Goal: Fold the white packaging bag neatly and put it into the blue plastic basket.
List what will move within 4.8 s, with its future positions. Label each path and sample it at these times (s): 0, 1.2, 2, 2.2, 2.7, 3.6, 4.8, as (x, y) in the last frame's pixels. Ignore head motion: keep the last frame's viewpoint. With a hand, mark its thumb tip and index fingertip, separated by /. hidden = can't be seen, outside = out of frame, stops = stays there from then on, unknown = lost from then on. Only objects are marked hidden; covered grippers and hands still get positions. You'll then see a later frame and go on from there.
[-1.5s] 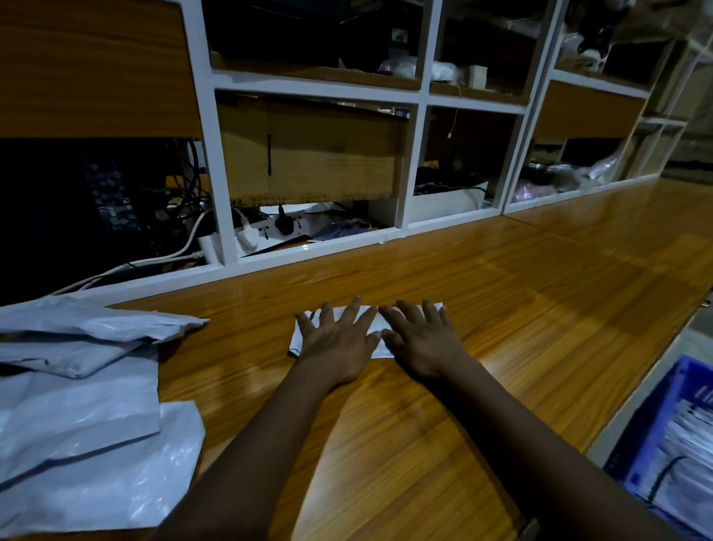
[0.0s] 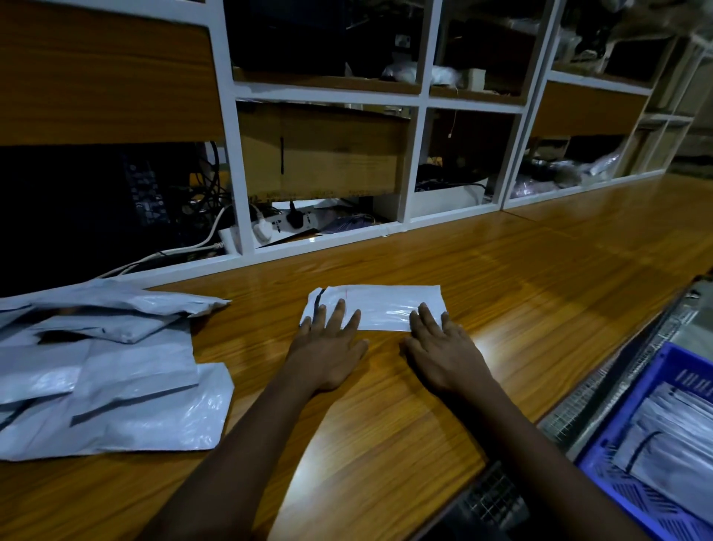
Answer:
white plastic mailer bag: (374, 308) (390, 308) (704, 388) outside (708, 497) (712, 488) hidden
left hand: (365, 338)/(357, 306) (368, 298)/(369, 294) (674, 332)/(667, 326) outside (686, 452)/(686, 449) (677, 464)/outside (237, 336)/(224, 313)
right hand: (403, 344)/(406, 335) (403, 319)/(409, 302) outside outside outside outside (276, 340)/(284, 318)

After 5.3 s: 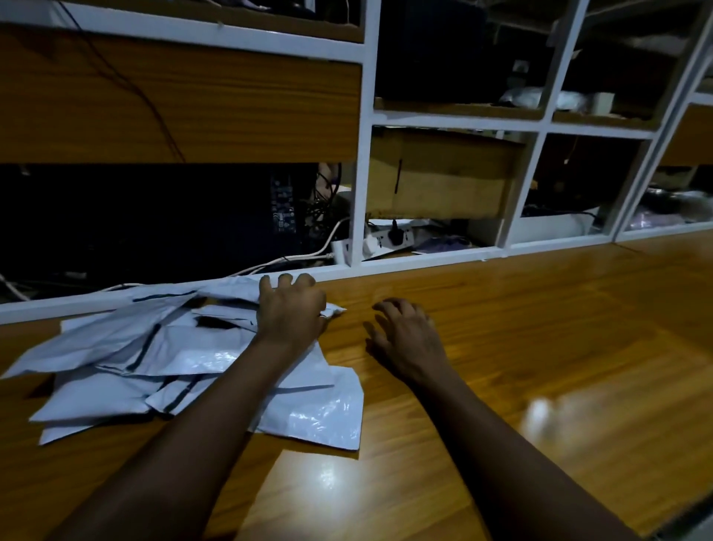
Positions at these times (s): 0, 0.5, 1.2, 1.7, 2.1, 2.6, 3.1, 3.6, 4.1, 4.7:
white plastic mailer bag: (262, 293) (382, 314) (508, 319) (496, 317) (488, 315) (517, 327) (530, 333) stops
left hand: (324, 314)/(317, 306) (437, 329)/(436, 327) (511, 329)/(514, 318) (474, 317)/(466, 296) (513, 326)/(513, 302) (516, 327)/(509, 301) (508, 320)/(498, 299) (527, 337)/(523, 308) stops
right hand: (370, 325)/(375, 304) (453, 336)/(457, 310) (551, 343)/(541, 327) (552, 333)/(557, 331) (555, 337)/(564, 341) (547, 331)/(550, 323) (546, 339)/(556, 331) (529, 342)/(534, 332) (529, 344)/(534, 339) (530, 342)/(535, 339)

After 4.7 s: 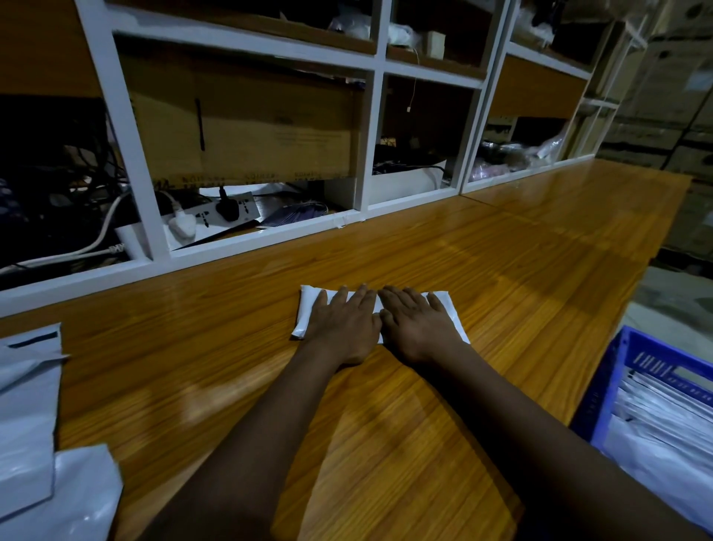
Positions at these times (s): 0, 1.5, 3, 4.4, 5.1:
left hand: (377, 314)/(371, 283) (346, 303)/(331, 282) (366, 317)/(346, 288) (366, 298)/(338, 290) (338, 287)/(325, 273)
right hand: (383, 320)/(391, 312) (404, 305)/(415, 305) (379, 324)/(381, 315) (381, 311)/(397, 309) (408, 303)/(424, 304)

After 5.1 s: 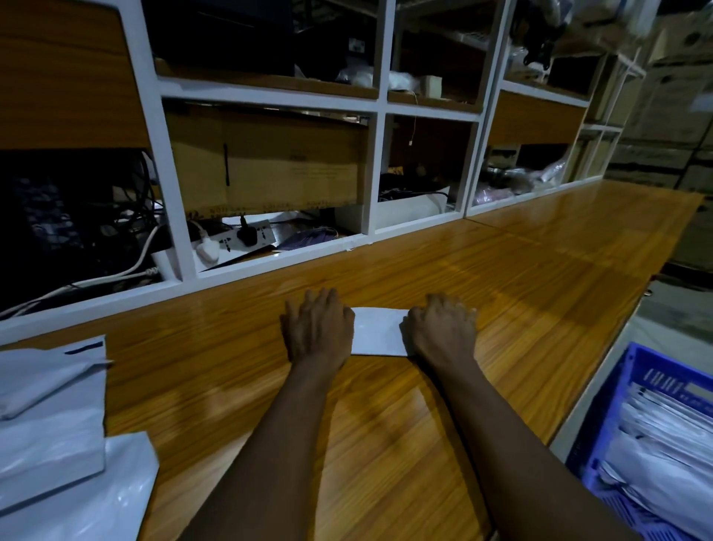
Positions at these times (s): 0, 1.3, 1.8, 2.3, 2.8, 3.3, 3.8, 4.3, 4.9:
left hand: (344, 303)/(333, 290) (367, 348)/(337, 304) (386, 378)/(375, 332) (346, 358)/(338, 323) (368, 335)/(367, 302) (342, 326)/(338, 303) (364, 337)/(359, 304) (372, 326)/(372, 292) (357, 326)/(358, 303)
right hand: (410, 318)/(426, 319) (407, 345)/(410, 325) (393, 373)/(389, 331) (434, 354)/(434, 328) (375, 335)/(383, 319) (413, 335)/(420, 321) (387, 359)/(394, 335) (376, 323)/(381, 305) (411, 332)/(412, 315)

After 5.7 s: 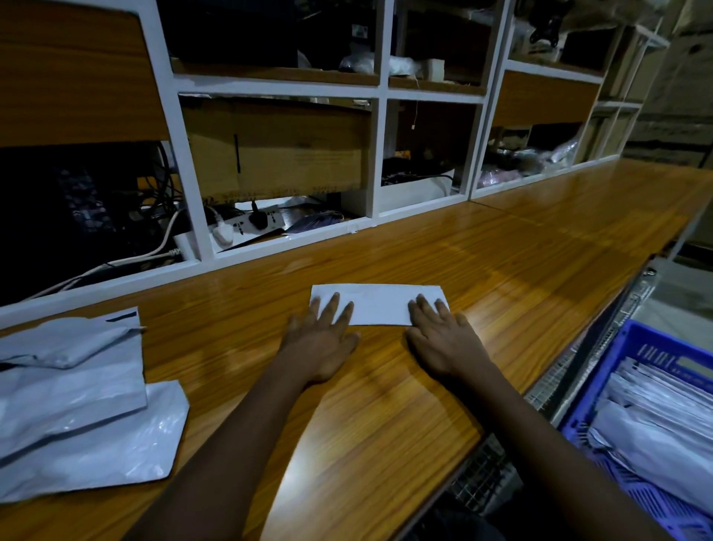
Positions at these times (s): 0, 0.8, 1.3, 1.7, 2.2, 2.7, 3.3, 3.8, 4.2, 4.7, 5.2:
white plastic mailer bag: (379, 305) (378, 302) (392, 310) (493, 308) outside (682, 456) (669, 454) (676, 454) (668, 454) (668, 454) hidden
small white plastic mailer bag: (67, 341) (67, 341) (67, 341) (67, 341) (67, 341) (67, 341) (67, 341) (67, 341) (67, 341) (67, 341) (39, 343)
left hand: (357, 331)/(348, 299) (371, 319)/(364, 316) (369, 305)/(368, 303) (472, 274)/(463, 279) outside/(696, 342) (663, 418)/(655, 416) (628, 449)/(669, 398) (635, 440)/(675, 388) (661, 357)/(659, 307) (345, 326)/(325, 276) (126, 328)/(106, 306)
right hand: (405, 332)/(412, 322) (403, 319)/(401, 307) (417, 305)/(412, 301) (524, 287)/(522, 298) outside (687, 454)/outside (679, 494)/(706, 423) (682, 475)/outside (682, 357)/(687, 347) (367, 330)/(368, 308) (234, 333)/(239, 312)

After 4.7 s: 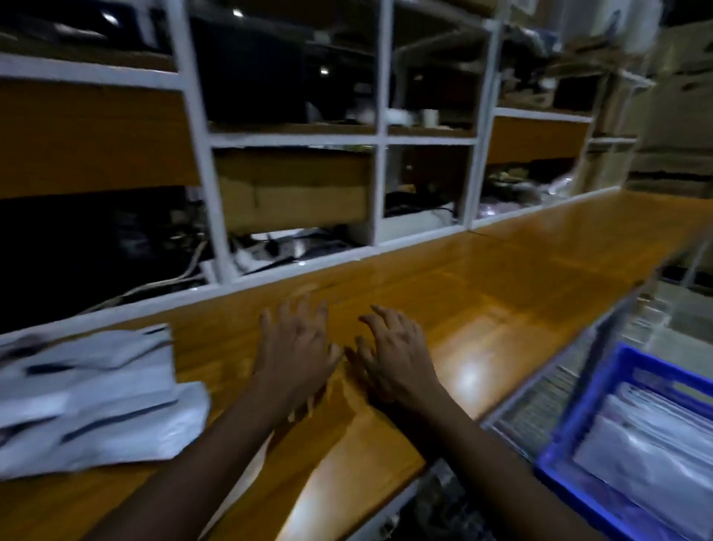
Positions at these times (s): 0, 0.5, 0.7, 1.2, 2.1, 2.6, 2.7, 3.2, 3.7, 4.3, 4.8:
small white plastic mailer bag: (100, 349) (78, 351) (87, 351) (106, 339) (326, 322) (328, 321) (328, 326) (326, 333) (329, 335) (329, 341) (330, 346)
left hand: (339, 337)/(323, 296) (158, 338)/(143, 320) (164, 341)/(142, 306) (165, 336)/(151, 327) (343, 340)/(338, 310) (330, 321)/(332, 326) (327, 317)/(327, 328) (317, 316)/(315, 304) (329, 321)/(324, 300) (329, 327)/(330, 307) (329, 331)/(328, 312)
right hand: (358, 343)/(361, 324) (246, 346)/(251, 328) (242, 341)/(249, 317) (244, 335)/(252, 314) (362, 309)/(362, 296) (340, 319)/(337, 306) (340, 322)/(339, 310) (337, 328)/(347, 324) (335, 322)/(330, 307) (335, 327)/(336, 311) (330, 331)/(339, 318)

